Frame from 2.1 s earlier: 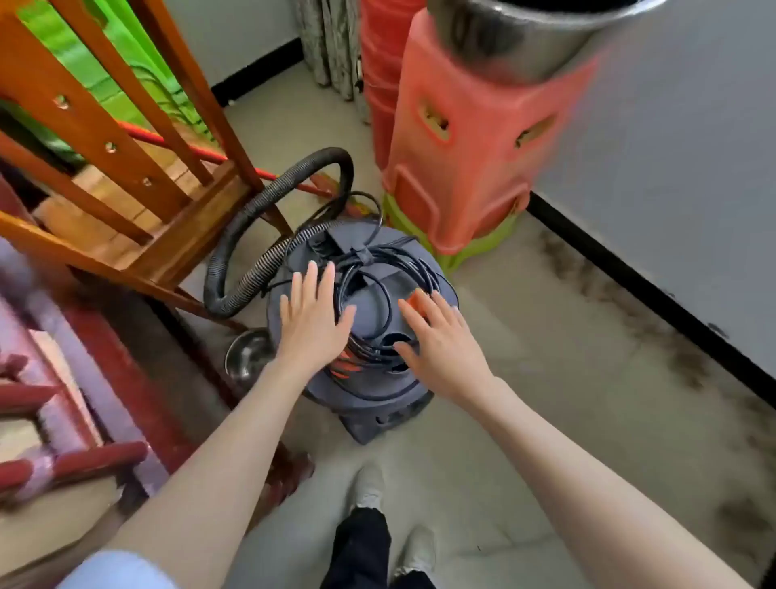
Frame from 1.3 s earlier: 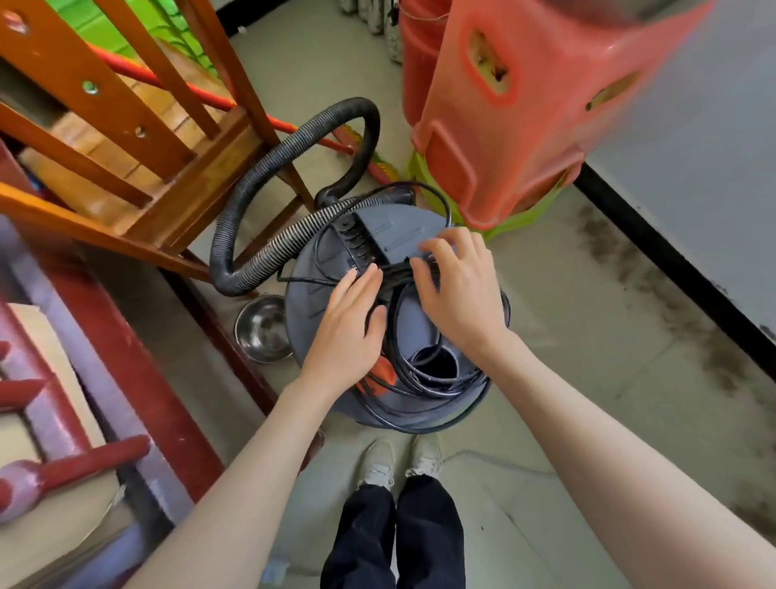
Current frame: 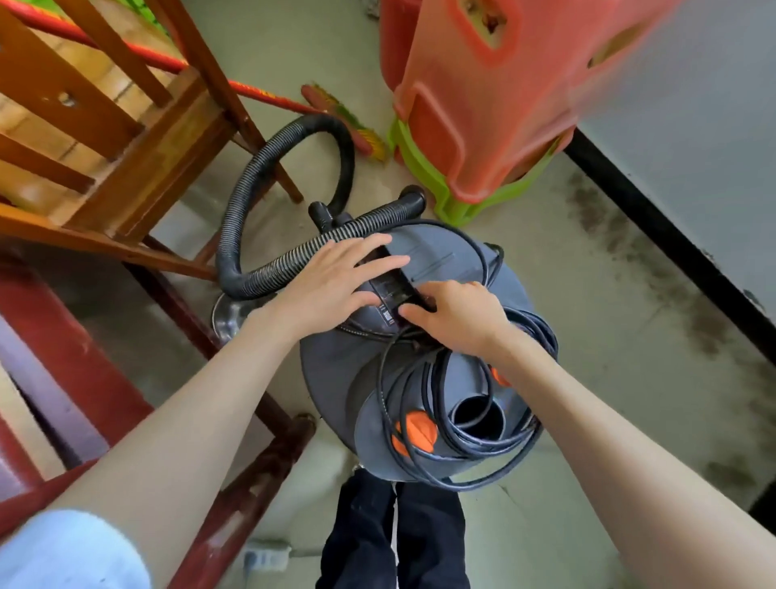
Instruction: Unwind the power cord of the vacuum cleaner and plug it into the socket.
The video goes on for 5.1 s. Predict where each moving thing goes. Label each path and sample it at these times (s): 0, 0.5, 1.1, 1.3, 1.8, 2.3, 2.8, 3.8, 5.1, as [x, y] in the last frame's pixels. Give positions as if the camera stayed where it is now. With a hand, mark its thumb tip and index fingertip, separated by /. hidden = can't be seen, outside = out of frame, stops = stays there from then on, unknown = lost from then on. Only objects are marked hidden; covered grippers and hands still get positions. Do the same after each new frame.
gray canister vacuum cleaner: [415, 352] [425, 337] [484, 343] [513, 354] [540, 372] [600, 417] outside outside outside
black power cord with plug: [470, 395] [480, 372] [575, 363] [612, 383] [674, 413] outside outside outside outside
black ribbed vacuum hose: [230, 237] [230, 232] [258, 271] [285, 268] [336, 272] [366, 319] [477, 460] outside [411, 397]
orange control knob: [498, 376] [509, 347] [605, 310] [640, 332] [690, 363] outside outside outside outside
orange control knob: [415, 434] [430, 416] [551, 418] [587, 437] [637, 464] [750, 560] outside outside outside
left hand: [375, 293]/[403, 252] [374, 281]/[394, 247] [454, 314]/[456, 273] [495, 317]/[497, 293] [544, 313]/[535, 327] [635, 360]/[621, 365] outside outside [639, 568]/[623, 561]
right hand: [398, 297]/[420, 307] [416, 281]/[429, 293] [488, 289]/[502, 306] [518, 303]/[532, 322] [557, 319]/[569, 347] [654, 378]/[681, 425] outside outside outside

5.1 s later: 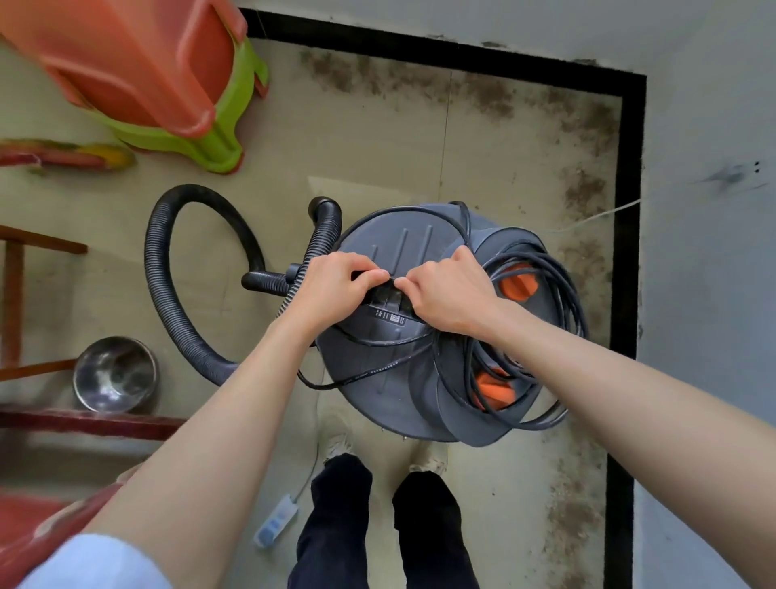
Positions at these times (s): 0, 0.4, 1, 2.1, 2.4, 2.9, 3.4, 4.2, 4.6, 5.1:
gray canister vacuum cleaner: [427, 325] [405, 323] [388, 323] stops
black power cord with plug: [524, 338] [474, 324] [462, 321] [507, 378] [554, 397] [636, 426] outside hidden hidden hidden
black ribbed vacuum hose: [164, 298] [137, 321] [134, 328] stops
orange control knob: [519, 283] [471, 275] stops
orange control knob: [493, 390] [452, 384] stops
left hand: [384, 266]/[386, 275] [335, 269]/[340, 276] [387, 302]/[381, 291] [474, 351]/[468, 327] [489, 349]/[477, 331] [674, 321]/[614, 299] outside unknown
right hand: [393, 266]/[408, 292] [342, 271]/[366, 287] [442, 313]/[431, 315] [478, 344]/[451, 330] [499, 348]/[486, 345] [639, 319]/[575, 324] outside/[758, 338] unknown

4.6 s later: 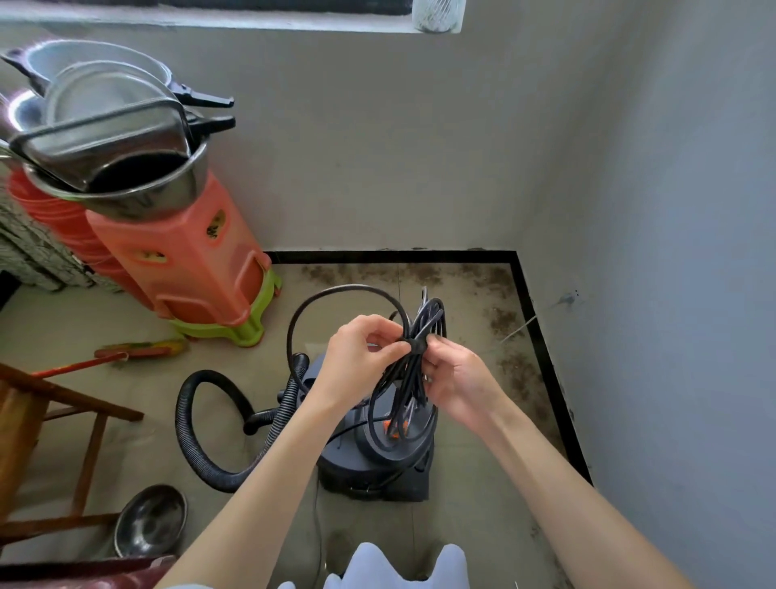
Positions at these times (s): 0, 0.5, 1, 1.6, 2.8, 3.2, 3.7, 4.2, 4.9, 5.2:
black power cord with plug: [412, 358] [413, 373] [417, 387] [422, 400] [429, 389] [428, 380] [443, 375] [444, 377] [449, 366] [432, 363]
left hand: [405, 342]/[403, 332] [407, 350]/[397, 347] [403, 374]/[402, 359] [404, 361]/[404, 368] [409, 357]/[405, 349] [402, 376]/[395, 363] [362, 362]/[371, 359] [419, 374]/[414, 375] [336, 313]/[338, 321] [362, 329]/[364, 332]
right hand: [421, 336]/[401, 335] [422, 342]/[401, 348] [429, 343]/[407, 355] [405, 391]/[395, 362] [418, 375]/[402, 340] [415, 365]/[410, 351] [434, 355]/[432, 345] [439, 337]/[423, 341] [444, 332]/[442, 339] [447, 295]/[415, 335]

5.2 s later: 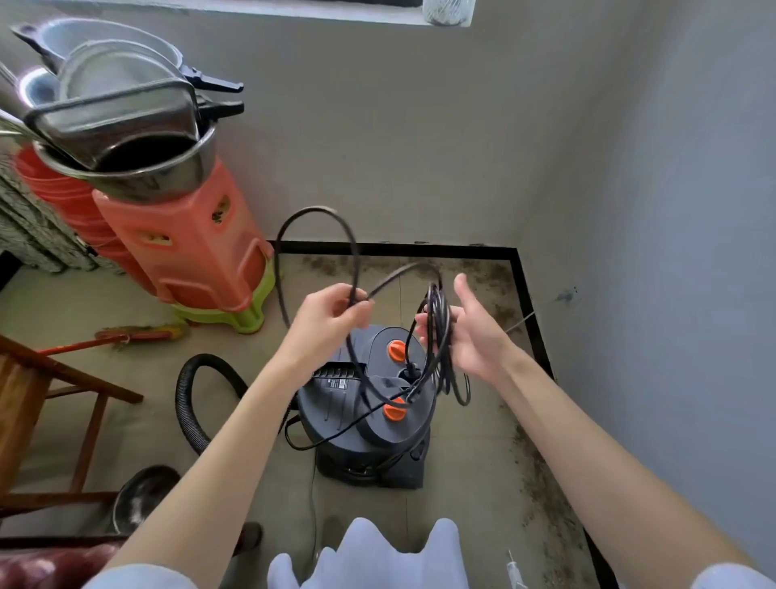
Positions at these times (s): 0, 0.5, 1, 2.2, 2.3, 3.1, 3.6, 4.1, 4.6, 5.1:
black power cord with plug: [436, 340] [424, 319] [389, 313] [301, 248] [296, 259] [274, 249] [279, 279] [283, 378] [306, 426] outside
left hand: [370, 305]/[372, 307] [352, 355]/[330, 389] [365, 268]/[372, 271] [147, 160]/[173, 177] [149, 160]/[173, 178] [203, 240]/[206, 232] [144, 224]/[121, 250] [138, 258]/[149, 239] [174, 257]/[199, 260] [290, 544]/[293, 538]
right hand: [453, 277]/[420, 315] [420, 299]/[412, 299] [385, 315]/[373, 305] [307, 238]/[306, 236] [299, 246]/[298, 243] [369, 221]/[351, 212] [406, 249]/[387, 249] [387, 273]/[369, 270] [364, 269]/[344, 283] [393, 484]/[396, 499]

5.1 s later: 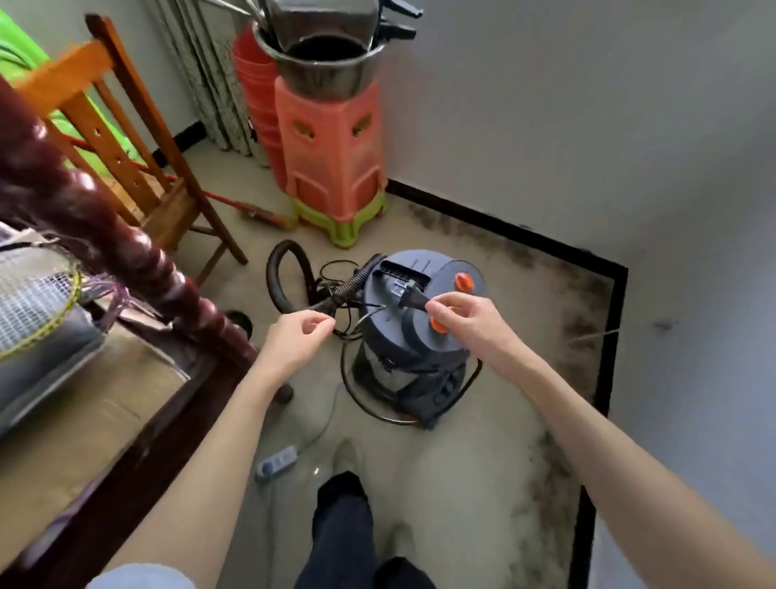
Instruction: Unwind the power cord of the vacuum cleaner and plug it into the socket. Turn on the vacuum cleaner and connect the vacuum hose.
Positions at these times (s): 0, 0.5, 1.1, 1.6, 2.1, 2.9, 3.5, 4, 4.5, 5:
black power cord with plug: [370, 407] [332, 349] [328, 350] [336, 338] [336, 339] [337, 337] [338, 339] [338, 285] stops
left hand: [332, 323]/[335, 324] [259, 450]/[266, 447] [249, 502]/[249, 488] [273, 472]/[265, 455] [274, 470]/[267, 455] [273, 471]/[269, 463] [270, 475]/[265, 467] [269, 468]/[262, 441] [374, 443]/[366, 381] [430, 358]/[422, 309]
right hand: [426, 303]/[424, 314] [330, 441]/[334, 448] [287, 468]/[291, 469] [281, 454]/[292, 453] [277, 455]/[283, 446] [270, 456]/[272, 449] [270, 458]/[276, 452] [289, 469]/[300, 438] [439, 462]/[465, 397] [516, 381]/[541, 327]

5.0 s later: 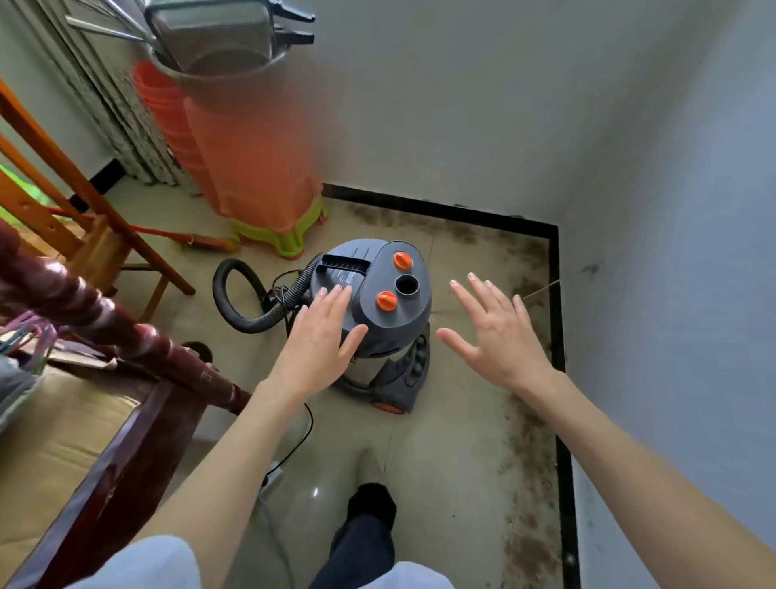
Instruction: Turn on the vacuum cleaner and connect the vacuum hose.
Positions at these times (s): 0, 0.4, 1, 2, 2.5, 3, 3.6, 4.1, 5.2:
black power cord with plug: [286, 304] [286, 304] [286, 304] [286, 304] [286, 304] [286, 304] [286, 304] [287, 310] [275, 259]
black ribbed vacuum hose: [233, 318] [233, 318] [233, 318] [233, 318] [233, 318] [233, 318] [233, 318] [233, 318] [230, 355]
left hand: [361, 324]/[346, 282] [374, 274]/[367, 253] [373, 287]/[363, 271] [375, 288]/[364, 272] [371, 289]/[364, 267] [370, 287]/[364, 265] [311, 282]/[311, 272] [287, 300]/[284, 300] [289, 294]/[289, 280]
right hand: [439, 325]/[453, 274] [426, 269]/[435, 246] [403, 261]/[405, 260] [404, 256]/[407, 261] [387, 309]/[396, 305] [384, 298]/[395, 303] [354, 269]/[355, 264] [313, 277]/[314, 265] [283, 263]/[296, 272]

